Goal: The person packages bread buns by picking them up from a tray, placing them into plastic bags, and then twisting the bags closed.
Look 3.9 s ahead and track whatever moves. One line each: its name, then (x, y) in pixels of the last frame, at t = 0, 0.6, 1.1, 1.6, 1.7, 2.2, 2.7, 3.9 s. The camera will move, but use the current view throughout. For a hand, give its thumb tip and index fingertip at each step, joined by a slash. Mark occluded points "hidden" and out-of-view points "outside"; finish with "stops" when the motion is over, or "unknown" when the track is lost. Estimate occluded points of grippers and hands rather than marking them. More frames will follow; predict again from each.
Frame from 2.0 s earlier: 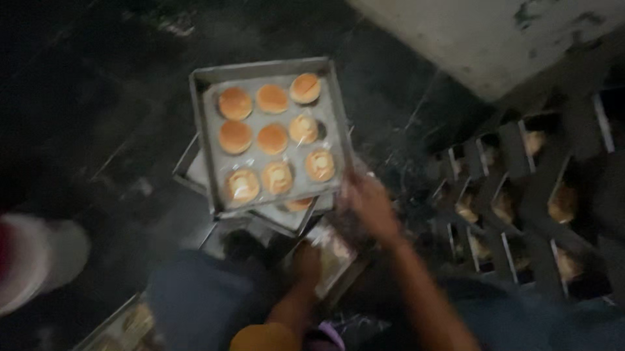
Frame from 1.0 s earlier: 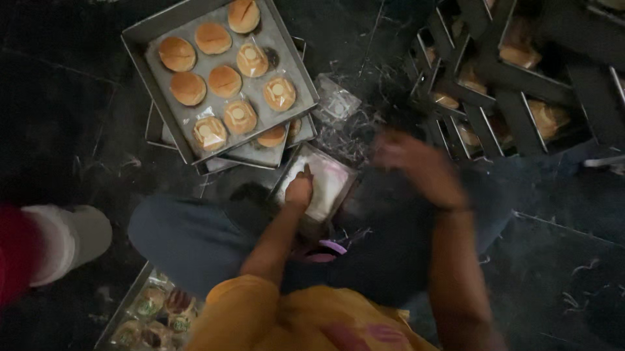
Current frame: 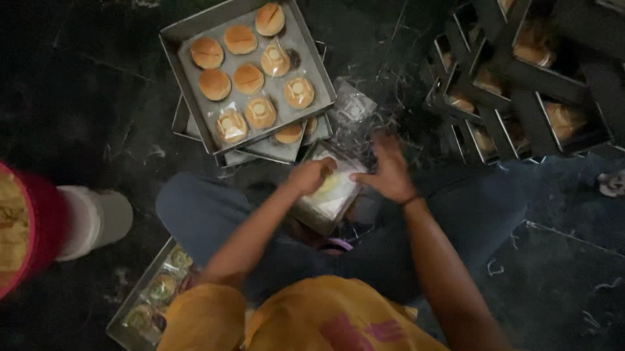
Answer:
round golden bun: (247, 79) (247, 79) (247, 79) (247, 79) (247, 79) (243, 96) (284, 77) (241, 160)
clear plastic bag with logo: (330, 185) (326, 180) (315, 136) (147, 81) (139, 91) (151, 85) (235, 111) (245, 159)
left hand: (324, 170)/(330, 165) (321, 185)/(314, 179) (292, 143)/(288, 139) (138, 98)/(127, 95) (136, 100)/(120, 95) (121, 101)/(123, 102) (204, 113)/(202, 101) (257, 178)/(263, 165)
right hand: (356, 174)/(375, 133) (345, 167)/(341, 163) (358, 136)/(356, 130) (252, 85)/(242, 62) (245, 87)/(238, 66) (238, 90)/(242, 85) (309, 80)/(297, 58) (254, 178)/(237, 161)

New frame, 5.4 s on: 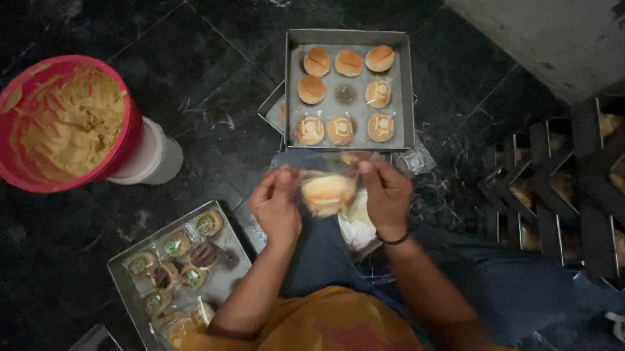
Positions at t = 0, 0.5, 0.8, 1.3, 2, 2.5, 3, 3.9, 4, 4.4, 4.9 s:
round golden bun: (328, 193) (334, 206) (323, 203) (324, 213) (355, 88) stops
round golden bun: (311, 90) (311, 90) (311, 90) (311, 90) (311, 90) (311, 90) (311, 90) (311, 90) (311, 90) (311, 90) (325, 92)
clear plastic bag with logo: (328, 193) (334, 204) (321, 205) (323, 212) (355, 85) stops
clear plastic bag with logo: hidden hidden hidden hidden hidden hidden hidden (371, 129) (369, 125) (272, 68) (287, 78)
left hand: (287, 173)/(288, 169) (291, 196)/(289, 190) (291, 218)/(289, 216) (275, 198)/(274, 187) (348, 200)/(343, 197) (358, 195)/(353, 191) (369, 197)/(376, 187) (344, 130)/(347, 124) (338, 129)/(333, 126) (257, 83)/(255, 81) (273, 82)/(269, 76)
right hand: (357, 166)/(350, 167) (368, 173)/(368, 177) (355, 203)/(356, 206) (325, 235)/(318, 192) (413, 226)/(409, 215) (442, 238)/(434, 228) (425, 237)/(439, 219) (425, 117)/(437, 94) (427, 115)/(444, 90) (328, 96)/(336, 85) (331, 99)/(328, 94)

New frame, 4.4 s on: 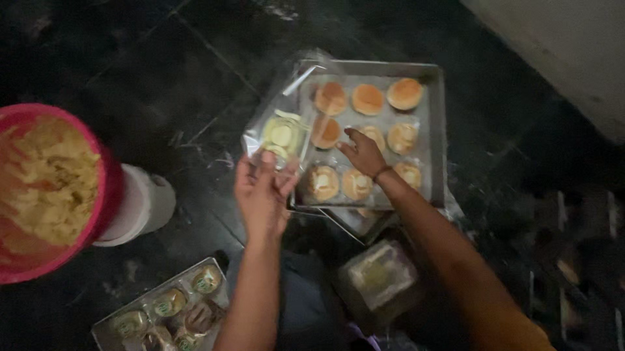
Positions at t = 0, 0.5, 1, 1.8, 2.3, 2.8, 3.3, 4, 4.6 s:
round golden bun: (325, 133) (338, 140) (430, 234) (386, 255) (342, 323) (325, 291) (370, 332) (331, 320) (331, 130)
clear plastic bag with logo: (283, 135) (302, 147) (371, 205) (373, 247) (340, 294) (319, 281) (361, 319) (326, 312) (332, 127)
left hand: (267, 155)/(264, 148) (284, 152)/(279, 142) (367, 199)/(364, 184) (368, 259)/(311, 217) (358, 292)/(352, 281) (283, 252)/(292, 249) (317, 281)/(313, 273) (295, 308)/(293, 300) (382, 242)/(381, 245)
right hand: (341, 142)/(349, 129) (345, 148)/(341, 140) (432, 255)/(426, 217) (404, 271)/(388, 240) (386, 276)/(387, 275) (531, 295)/(524, 302) (394, 279)/(385, 280) (345, 348)/(364, 316) (352, 157)/(365, 135)

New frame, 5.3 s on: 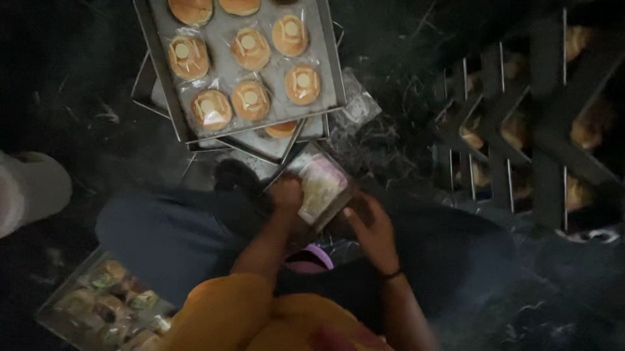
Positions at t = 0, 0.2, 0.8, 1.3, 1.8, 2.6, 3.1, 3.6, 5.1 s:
round golden bun: (262, 12) (262, 12) (262, 12) (262, 12) (267, 20) (271, 171) (258, 173) (234, 260) (222, 238)
clear plastic bag with logo: hidden hidden (259, 124) (157, 108) (184, 105) (248, 122) (265, 159) (262, 238) (229, 231)
left hand: (298, 189)/(296, 187) (306, 177)/(308, 172) (225, 142)/(214, 145) (120, 130)/(125, 127) (136, 125)/(131, 121) (232, 164)/(226, 133) (268, 223)/(266, 191) (232, 274)/(224, 253) (166, 274)/(168, 269)
right hand: (347, 210)/(354, 192) (393, 205)/(401, 186) (371, 127)/(364, 131) (301, 23)/(309, 41) (269, 29)/(284, 15) (295, 201)/(277, 168) (284, 206)/(257, 173) (263, 247)/(258, 229) (241, 229)/(254, 232)

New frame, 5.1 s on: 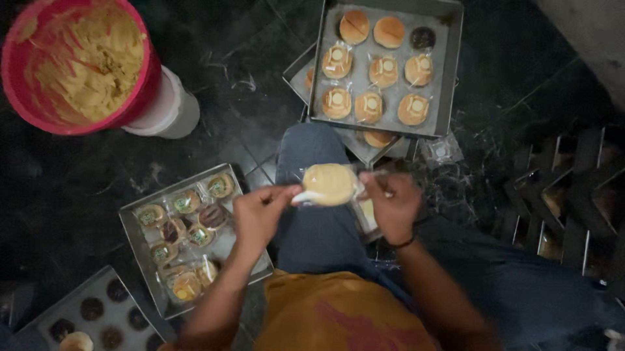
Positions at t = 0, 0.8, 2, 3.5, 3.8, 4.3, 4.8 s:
round golden bun: (329, 184) (415, 145) (440, 34) stops
round golden bun: (389, 32) (389, 32) (389, 32) (389, 32) (384, 47) (406, 68) (473, 163)
clear plastic bag with logo: (328, 185) (415, 143) (442, 32) stops
clear plastic bag with logo: hidden hidden hidden (355, 68) (312, 57) (349, 51) (380, 143)
left hand: (294, 186)/(292, 185) (336, 165)/(338, 161) (382, 194)/(378, 193) (334, 68)/(331, 61) (292, 51)/(294, 53) (320, 37)/(326, 39) (366, 121)/(368, 119)
right hand: (364, 176)/(369, 184) (422, 146)/(419, 134) (493, 214)/(488, 203) (414, 94)/(417, 89) (393, 36)/(404, 46) (415, 82)/(413, 69) (466, 177)/(466, 156)

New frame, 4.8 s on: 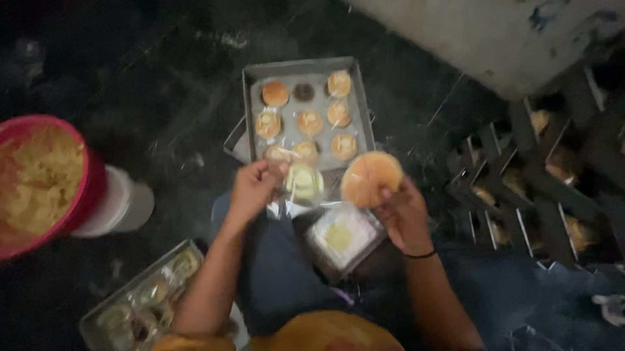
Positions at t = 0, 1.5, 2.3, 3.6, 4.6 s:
round golden bun: (372, 179) (252, 219) (279, 227) (292, 226) (310, 81)
clear plastic bag with logo: (304, 182) (317, 233) (281, 228) (291, 227) (310, 78)
left hand: (284, 167)/(288, 165) (305, 238)/(303, 212) (221, 204)/(224, 202) (248, 223)/(241, 209) (348, 229)/(345, 226)
right hand: (379, 192)/(376, 173) (311, 240)/(301, 223) (340, 205)/(339, 179) (301, 236)/(294, 204) (383, 247)/(382, 237)

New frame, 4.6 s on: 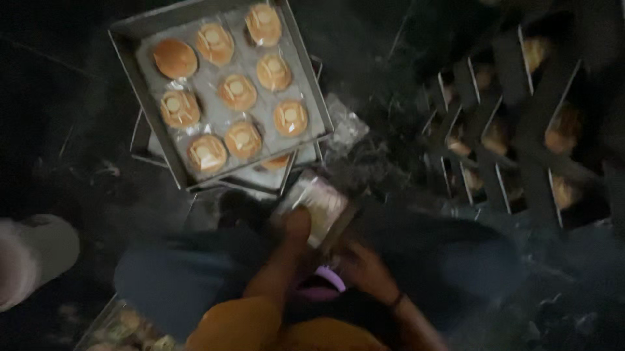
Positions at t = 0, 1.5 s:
left hand: (307, 222)/(304, 219) (247, 228)/(242, 218)
right hand: (339, 263)/(338, 249) (342, 197)/(343, 190)

